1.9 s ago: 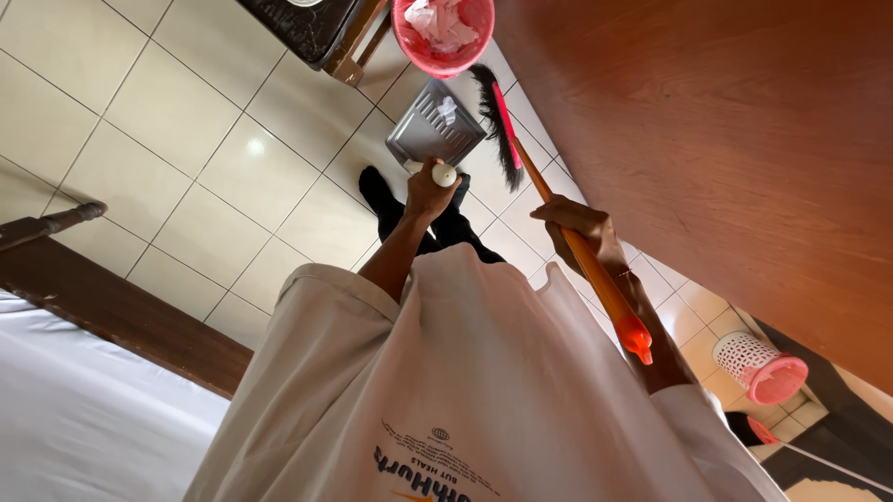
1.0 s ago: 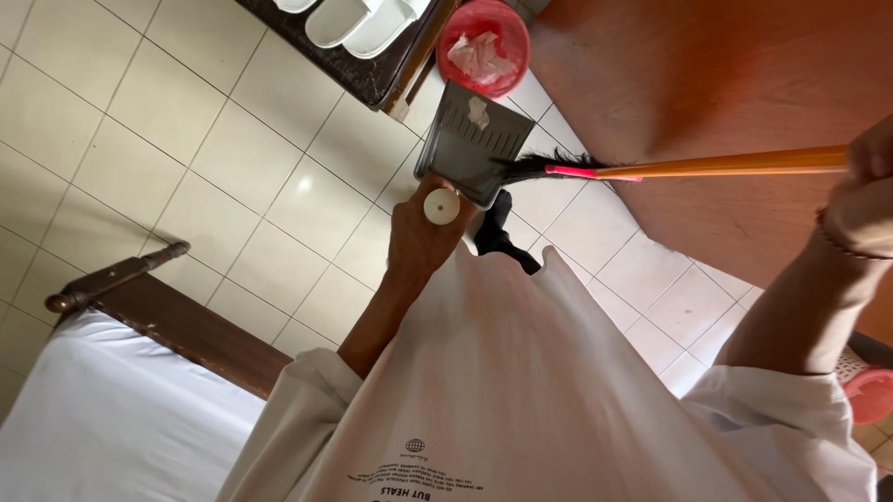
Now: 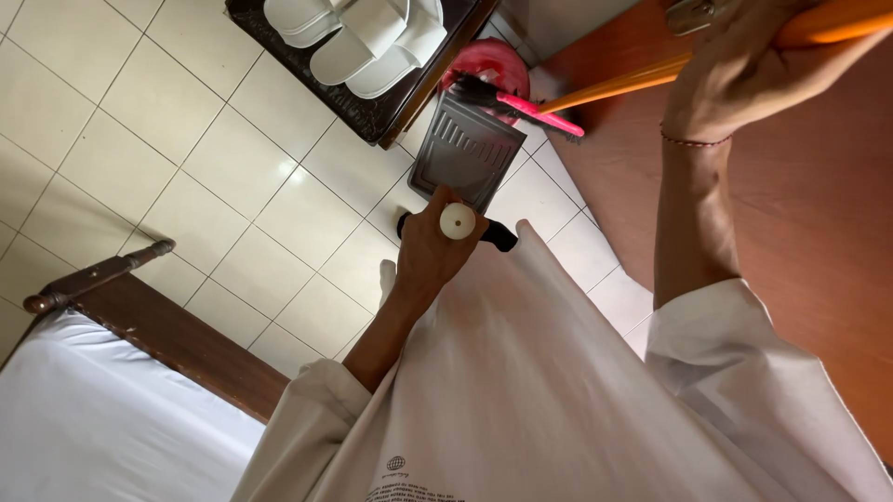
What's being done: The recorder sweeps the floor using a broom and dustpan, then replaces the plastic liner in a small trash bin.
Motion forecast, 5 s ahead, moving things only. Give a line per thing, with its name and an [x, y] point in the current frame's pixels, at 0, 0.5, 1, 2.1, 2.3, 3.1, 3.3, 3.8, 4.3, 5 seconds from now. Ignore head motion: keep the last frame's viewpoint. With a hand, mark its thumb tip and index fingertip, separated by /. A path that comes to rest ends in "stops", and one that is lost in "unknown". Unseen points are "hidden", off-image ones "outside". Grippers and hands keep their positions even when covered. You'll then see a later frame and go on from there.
broom with orange handle and pink head: [607, 89] [615, 134] [619, 241] [669, 483] [681, 486] [626, 297] [622, 280] [644, 282] [607, 240] [600, 157]
gray long-handled dustpan: [465, 153] [464, 161] [450, 184] [568, 319] [579, 323] [559, 249] [552, 228] [538, 212] [525, 183] [517, 186]
left hand: [484, 220]/[460, 210] [471, 234]/[452, 221] [435, 306]/[423, 284] [624, 431]/[624, 419] [633, 429]/[634, 418] [565, 304]/[565, 293] [562, 290]/[556, 275] [563, 268]/[549, 249] [551, 262]/[534, 243] [549, 270]/[528, 238]
right hand: outside [882, 71]/[802, 135] [833, 354]/[777, 362] outside outside [709, 362]/[707, 365] [715, 325]/[705, 333] [744, 318]/[731, 334] [679, 259]/[677, 267] [651, 149]/[674, 127]

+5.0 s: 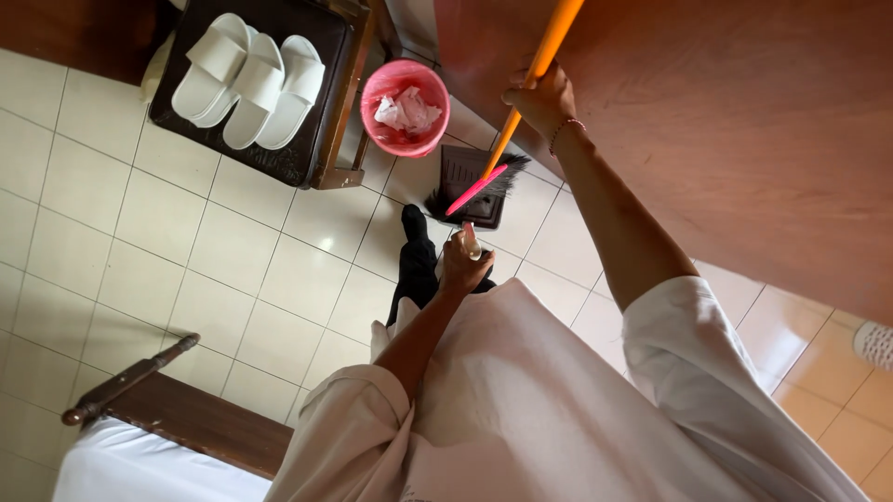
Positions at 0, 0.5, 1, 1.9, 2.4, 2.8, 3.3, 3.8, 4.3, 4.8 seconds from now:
broom with orange handle and pink head: [509, 128] [482, 89] [429, 103] stops
gray long-handled dustpan: [470, 188] [468, 186] [448, 184] stops
red plastic liner with paper waste: [405, 107] [405, 107] [405, 107] [405, 107] [405, 107] [409, 116] [404, 122] [403, 125] [399, 117] [410, 115]
left hand: [494, 255]/[464, 229] [483, 252]/[463, 236] [437, 242]/[434, 233] [385, 157]/[378, 162] [397, 143]/[385, 146] [394, 153]/[393, 158] [392, 153]/[385, 157] [399, 157]/[392, 160] [404, 156]/[398, 162] [411, 153]/[404, 158]
right hand: [506, 95]/[520, 66] [472, 77]/[490, 34] [502, 107]/[507, 102] [438, 147]/[440, 147] [435, 142]/[440, 138] [434, 147]/[435, 150] [425, 162]/[427, 167] [417, 150]/[423, 152] [406, 138]/[411, 134] [432, 137]/[434, 134]

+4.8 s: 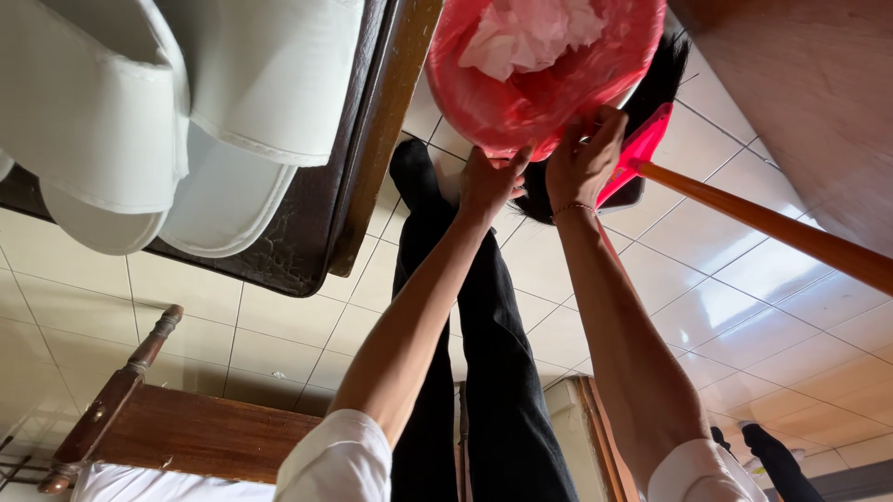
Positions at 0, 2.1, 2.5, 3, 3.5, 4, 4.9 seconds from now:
red plastic liner with paper waste: [541, 67] [557, 70] [553, 74] [560, 91] [521, 84] [546, 205] [521, 178]
left hand: [519, 143]/[494, 138] [464, 98]/[457, 99] [488, 141]/[470, 131] [484, 132]/[472, 117] [570, 141]/[551, 154] [555, 252]/[536, 273] [528, 243]/[503, 264]
right hand: [579, 118]/[590, 116] [637, 125]/[641, 117] [641, 147]/[696, 93] [687, 178]/[744, 154] [559, 280]/[562, 268] [587, 219]/[578, 222] [596, 322]/[615, 311]

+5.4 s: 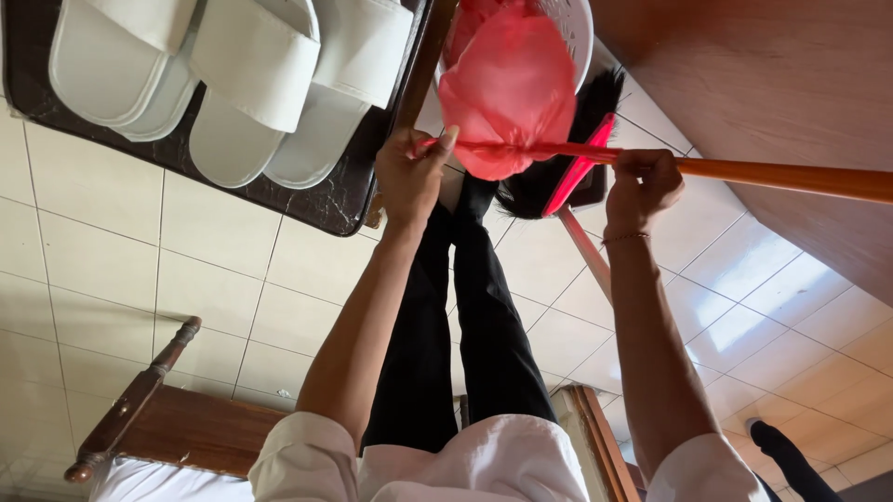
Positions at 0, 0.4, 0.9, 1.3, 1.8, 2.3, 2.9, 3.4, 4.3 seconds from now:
red plastic liner with paper waste: [507, 98] [503, 123] [519, 127] [522, 129] [516, 150] [519, 146] [463, 204] [448, 148] [448, 148]
empty red plastic liner: [481, 14] [481, 14] [481, 14] [481, 14] [481, 14] [481, 14] [481, 14] [481, 14] [458, 54]
left hand: [457, 137]/[433, 163] [437, 161]/[426, 178] [436, 150]/[431, 166] [438, 139]/[434, 157] [486, 163]/[464, 171] [480, 155]/[468, 164] [411, 204]/[414, 206] [426, 186]/[415, 172] [487, 101]/[483, 83]
right hand: [616, 156]/[619, 160] [614, 168]/[612, 168] [620, 174]/[617, 177] [629, 172]/[623, 173] [550, 161]/[547, 152] [564, 150]/[561, 145] [498, 212]/[501, 207] [470, 194]/[482, 176] [504, 111]/[509, 93]

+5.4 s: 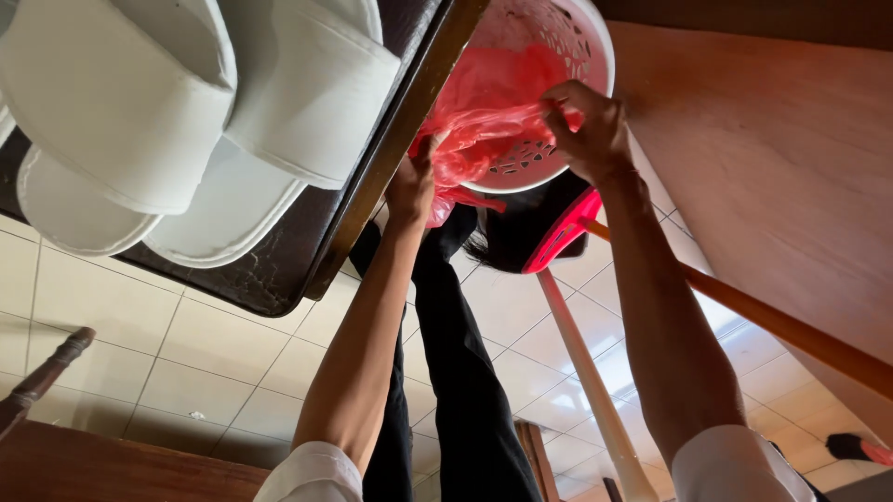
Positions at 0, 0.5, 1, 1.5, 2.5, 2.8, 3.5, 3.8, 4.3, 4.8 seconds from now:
empty red plastic liner: [488, 123] [500, 98] [507, 94] [499, 97] [490, 107] [504, 105] [524, 107] [524, 105] [514, 117] [516, 122]
left hand: [432, 132]/[411, 115] [386, 134]/[390, 120] [408, 117]/[425, 103] [424, 138]/[421, 127] [443, 176]/[427, 167] [415, 149]/[416, 154] [402, 142]/[420, 148] [460, 142]/[470, 166] [453, 175]/[458, 173] [458, 196]/[451, 187]
right hand: [547, 106]/[548, 97] [537, 16]/[552, 4] unknown

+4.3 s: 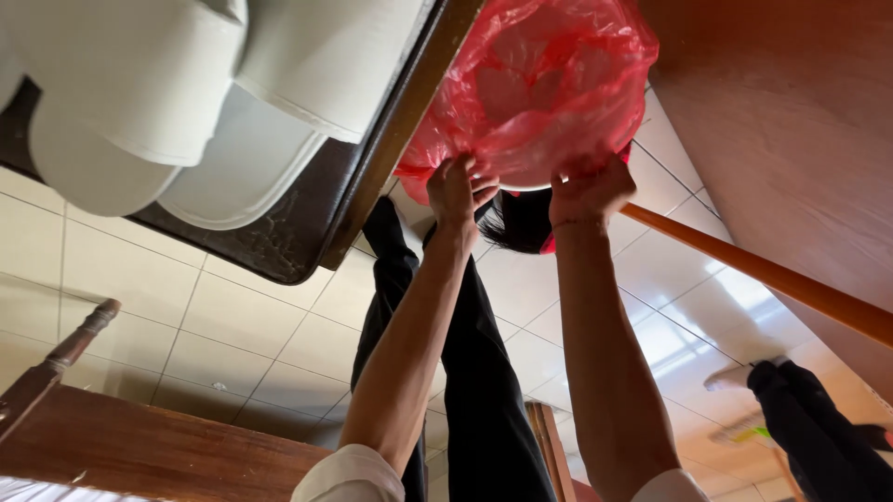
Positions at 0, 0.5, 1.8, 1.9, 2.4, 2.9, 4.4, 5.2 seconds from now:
empty red plastic liner: [537, 91] [539, 97] [527, 111] [530, 112] [535, 110] [520, 106] [523, 85] [527, 92]
left hand: [469, 155]/[474, 153] [474, 178]/[466, 168] [431, 109]/[443, 112] [416, 109]/[431, 114] [473, 162]/[442, 172] [441, 137]/[423, 140] [463, 156]/[433, 168] [542, 194]/[530, 189]
right hand: [603, 153]/[601, 154] [543, 188]/[555, 185] [596, 154]/[613, 160] [611, 150]/[611, 160] [612, 156]/[609, 153] [598, 142]/[594, 129] [636, 100]/[620, 116] [609, 136]/[608, 138]

